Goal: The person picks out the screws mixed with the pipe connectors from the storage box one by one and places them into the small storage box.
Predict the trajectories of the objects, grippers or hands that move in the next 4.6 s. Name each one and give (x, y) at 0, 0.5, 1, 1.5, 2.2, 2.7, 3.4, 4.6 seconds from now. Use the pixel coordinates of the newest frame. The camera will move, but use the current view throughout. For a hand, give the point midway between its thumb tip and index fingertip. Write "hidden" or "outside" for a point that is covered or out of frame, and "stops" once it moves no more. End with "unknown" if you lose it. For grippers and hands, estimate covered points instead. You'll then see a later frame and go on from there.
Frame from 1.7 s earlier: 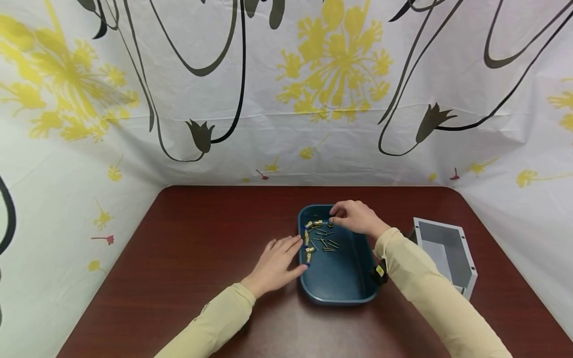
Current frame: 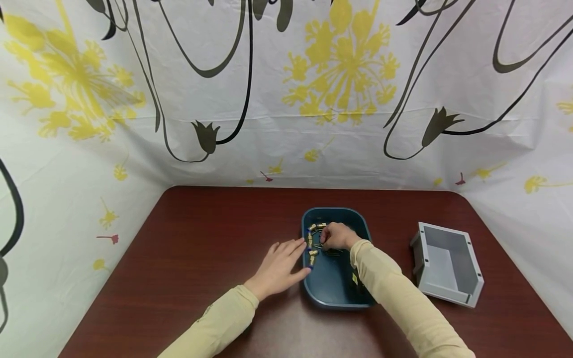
small brass screw: hidden (322, 245) (324, 239) (330, 233) (354, 226) (378, 221) (413, 225) (440, 231)
right hand: (328, 246) (327, 245) (330, 241) (335, 233) (360, 227) (385, 222) (418, 227) (444, 233)

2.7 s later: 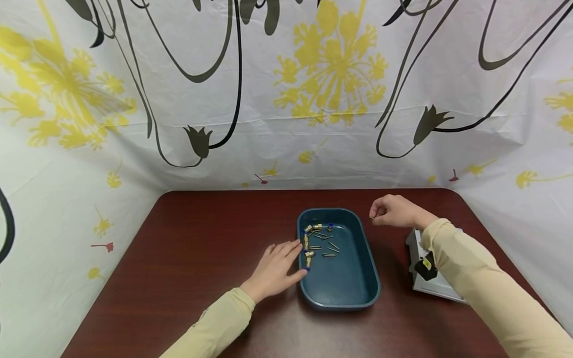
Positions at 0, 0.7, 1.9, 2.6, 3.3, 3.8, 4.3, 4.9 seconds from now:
small brass screw: (372, 220) (406, 223) (434, 228) hidden hidden hidden hidden hidden
right hand: (379, 221) (412, 224) (437, 230) (399, 217) (343, 219) (326, 231) (320, 238) (320, 245)

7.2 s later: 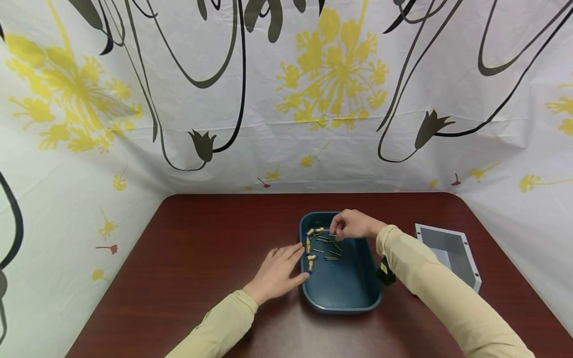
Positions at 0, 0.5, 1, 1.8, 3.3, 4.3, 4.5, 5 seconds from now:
small brass screw: (333, 236) (350, 233) (367, 230) (398, 228) (443, 240) (431, 249) stops
right hand: (340, 235) (358, 233) (374, 232) (405, 230) (447, 239) (409, 227) (392, 226) (356, 227)

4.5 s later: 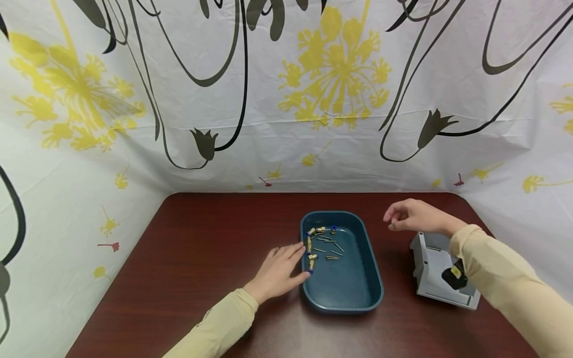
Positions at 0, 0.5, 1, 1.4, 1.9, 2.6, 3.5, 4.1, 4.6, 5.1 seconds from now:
small brass screw: (320, 251) (320, 251) (320, 251) (320, 251) (320, 251) hidden (318, 250) (320, 243) (323, 236) (336, 228)
right hand: (393, 226) (358, 227) (337, 231) (327, 237) (324, 244) (323, 248) (323, 250) (326, 244) (331, 236) (342, 228)

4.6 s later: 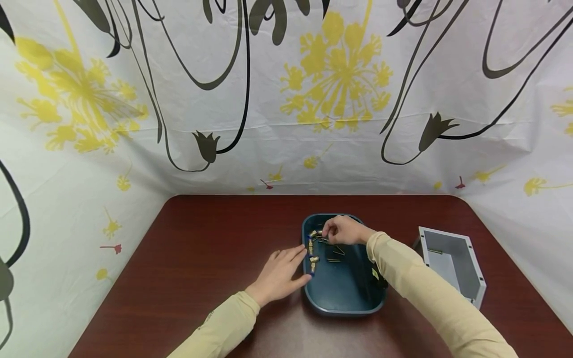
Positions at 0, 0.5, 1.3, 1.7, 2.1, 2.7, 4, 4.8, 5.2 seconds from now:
small brass screw: (325, 239) (337, 231) (362, 224) (376, 223) (396, 225) (418, 229) hidden hidden hidden
right hand: (332, 238) (343, 230) (369, 224) (384, 223) (403, 225) (425, 229) (449, 241) (387, 227) (351, 229)

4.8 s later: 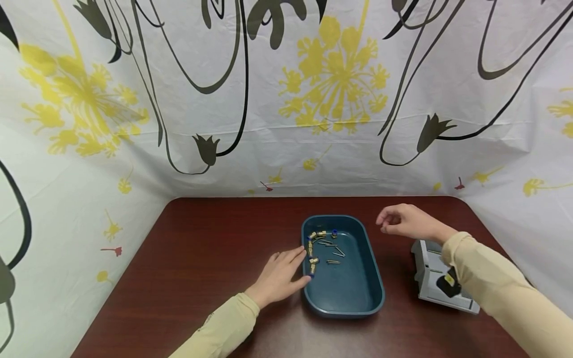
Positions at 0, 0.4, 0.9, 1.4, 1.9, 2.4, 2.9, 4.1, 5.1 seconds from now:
small brass screw: (333, 262) (333, 262) (333, 262) (333, 262) (333, 262) (329, 262) (326, 262) (327, 245) (351, 232)
right hand: (386, 228) (350, 230) (330, 241) (329, 250) (332, 257) (331, 262) (330, 263) (333, 244) (358, 232)

